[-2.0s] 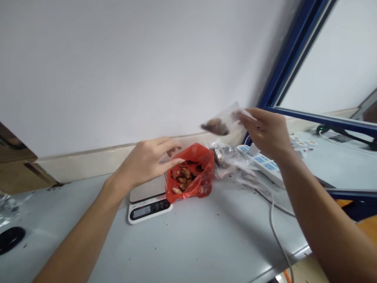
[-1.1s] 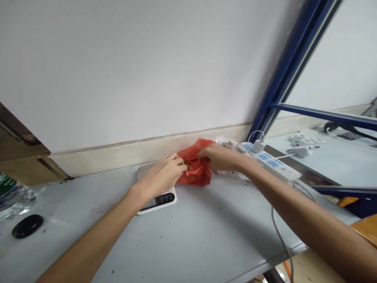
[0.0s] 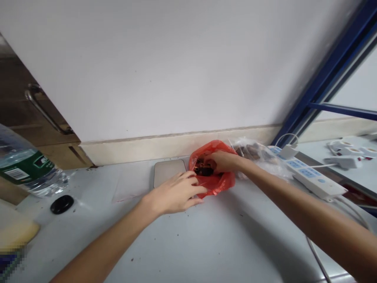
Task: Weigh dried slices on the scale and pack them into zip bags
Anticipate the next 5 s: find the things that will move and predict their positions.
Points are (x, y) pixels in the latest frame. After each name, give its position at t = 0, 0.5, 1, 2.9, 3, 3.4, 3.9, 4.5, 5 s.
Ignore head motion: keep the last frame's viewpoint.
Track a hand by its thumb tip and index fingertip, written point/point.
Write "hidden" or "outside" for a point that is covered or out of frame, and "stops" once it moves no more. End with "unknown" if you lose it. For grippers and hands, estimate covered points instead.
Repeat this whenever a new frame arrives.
red plastic bag: (213, 168) (205, 172) stops
clear zip bag with red seal line: (132, 185) (132, 185) (132, 185) (125, 183) (126, 182) (130, 170) (134, 168) (143, 168) (140, 170)
large tan dried slice: hidden hidden (169, 171) (178, 182) stops
left hand: (202, 199)/(205, 198) (173, 172)/(176, 165) (156, 179)/(157, 173) (123, 186)/(131, 186) (123, 185)/(131, 185) (129, 169)/(136, 170) (131, 161)/(140, 161) (134, 168)/(141, 168) (144, 161)/(143, 162)
right hand: (216, 169)/(206, 169) (196, 162)/(189, 159) (171, 182)/(160, 169) unknown

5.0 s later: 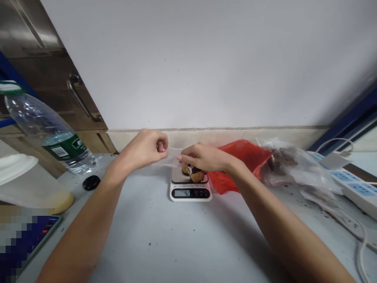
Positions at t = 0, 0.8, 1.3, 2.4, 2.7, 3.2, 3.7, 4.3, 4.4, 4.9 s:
clear zip bag with red seal line: (166, 159) (161, 160) (154, 161) (160, 168) (160, 169) (164, 168) (165, 160) (155, 140) (157, 142) (163, 165)
large tan dried slice: (197, 177) (197, 177) (197, 177) (195, 169) (194, 168) (190, 161) (175, 155) (156, 161) (152, 163) (144, 178)
dark dried slice: (187, 166) (187, 166) (187, 166) (187, 166) (187, 166) (187, 166) (187, 166) (187, 163) (188, 162) (191, 155)
left hand: (166, 151)/(165, 152) (168, 170)/(174, 140) (161, 170)/(169, 144) (167, 177)/(176, 155) (167, 178)/(176, 157) (172, 181)/(177, 156) (173, 172)/(176, 152) (164, 137)/(166, 118) (168, 150)/(169, 122) (167, 174)/(179, 149)
right hand: (177, 157)/(182, 166) (199, 156)/(198, 153) (208, 168)/(200, 159) (198, 173)/(192, 166) (199, 171)/(193, 166) (190, 162)/(190, 156) (183, 152)/(180, 146) (187, 171)/(185, 154) (186, 172)/(183, 157) (193, 161)/(189, 158)

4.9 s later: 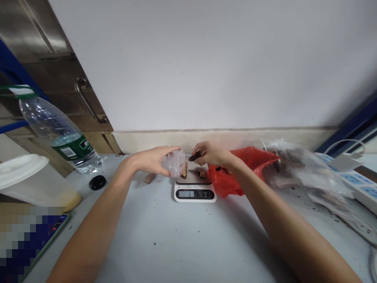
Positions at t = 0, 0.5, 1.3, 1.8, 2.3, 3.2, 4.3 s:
clear zip bag with red seal line: (167, 166) (172, 167) (171, 167) (164, 165) (165, 165) (173, 162) (183, 148)
dark dried slice: (195, 156) (184, 146) hidden hidden hidden hidden hidden
small brown dried slice: (202, 174) (202, 174) (202, 174) (199, 173) (186, 148) hidden hidden
left hand: (171, 175)/(182, 150) (186, 174)/(187, 148) (185, 173)/(187, 147) (172, 174)/(175, 146) (173, 175)/(177, 150) (175, 171)/(186, 147) (179, 135)/(180, 134)
right hand: (196, 162)/(192, 159) (179, 152)/(177, 141) (181, 151)/(183, 134) (204, 176)/(197, 172) (186, 153)/(179, 152) (191, 155)/(184, 154) (196, 140)/(216, 142)

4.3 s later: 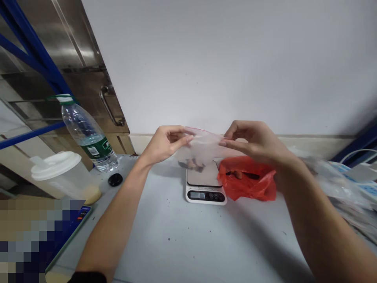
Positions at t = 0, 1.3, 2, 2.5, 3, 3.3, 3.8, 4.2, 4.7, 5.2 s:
clear zip bag with red seal line: (200, 150) (208, 159) (207, 167) (208, 168) (203, 165) (205, 164) (206, 161) (212, 164) (329, 134) (321, 144)
left hand: (197, 139)/(197, 138) (200, 142)/(197, 149) (205, 149)/(204, 158) (204, 152)/(201, 162) (194, 147)/(193, 154) (193, 147)/(193, 154) (194, 143)/(194, 148) (213, 145)/(220, 147) (232, 163)/(241, 169) (202, 172)/(206, 171)
right hand: (214, 143)/(231, 145) (222, 145)/(234, 144) (205, 150)/(207, 157) (205, 154)/(210, 160) (217, 149)/(222, 154) (223, 148)/(228, 153) (225, 143)/(232, 148) (215, 165)/(215, 171) (338, 148)/(308, 132) (271, 146)/(255, 154)

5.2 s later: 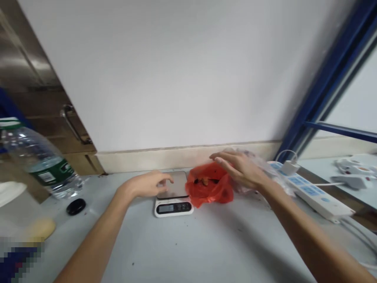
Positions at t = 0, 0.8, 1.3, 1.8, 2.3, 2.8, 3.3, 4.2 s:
clear zip bag with red seal line: (248, 153) (240, 166) (240, 166) (240, 166) (240, 166) (240, 166) (243, 158) (172, 178)
left hand: (168, 186)/(173, 184) (157, 188)/(162, 188) (157, 187)/(161, 190) (156, 187)/(160, 190) (159, 188)/(164, 187) (159, 188)/(166, 188) (161, 189)/(167, 187) (164, 182)/(159, 170)
right hand: (216, 158)/(210, 164) (196, 185)/(189, 183) (201, 182)/(194, 184) (202, 181)/(196, 184) (219, 166)/(215, 163) (253, 153)/(252, 150) (257, 152)/(253, 146) (171, 159)/(186, 170)

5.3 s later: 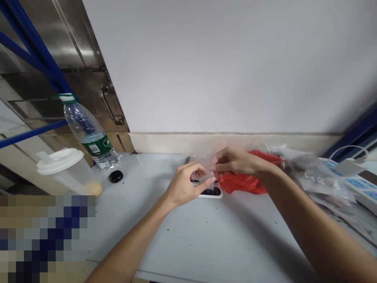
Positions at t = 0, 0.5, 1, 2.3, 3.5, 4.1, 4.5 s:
clear zip bag with red seal line: (199, 163) (199, 162) (197, 161) (198, 164) (198, 165) (211, 151) (221, 161)
left hand: (213, 178)/(207, 178) (206, 174)/(208, 179) (203, 173)/(206, 179) (202, 169)/(203, 177) (202, 175)/(204, 181) (188, 152)/(185, 144) (200, 152)/(196, 149)
right hand: (207, 172)/(218, 176) (204, 173)/(215, 174) (209, 168)/(208, 172) (210, 173)/(214, 161) (209, 175)/(199, 173) (214, 166)/(206, 131) (246, 171)/(239, 169)

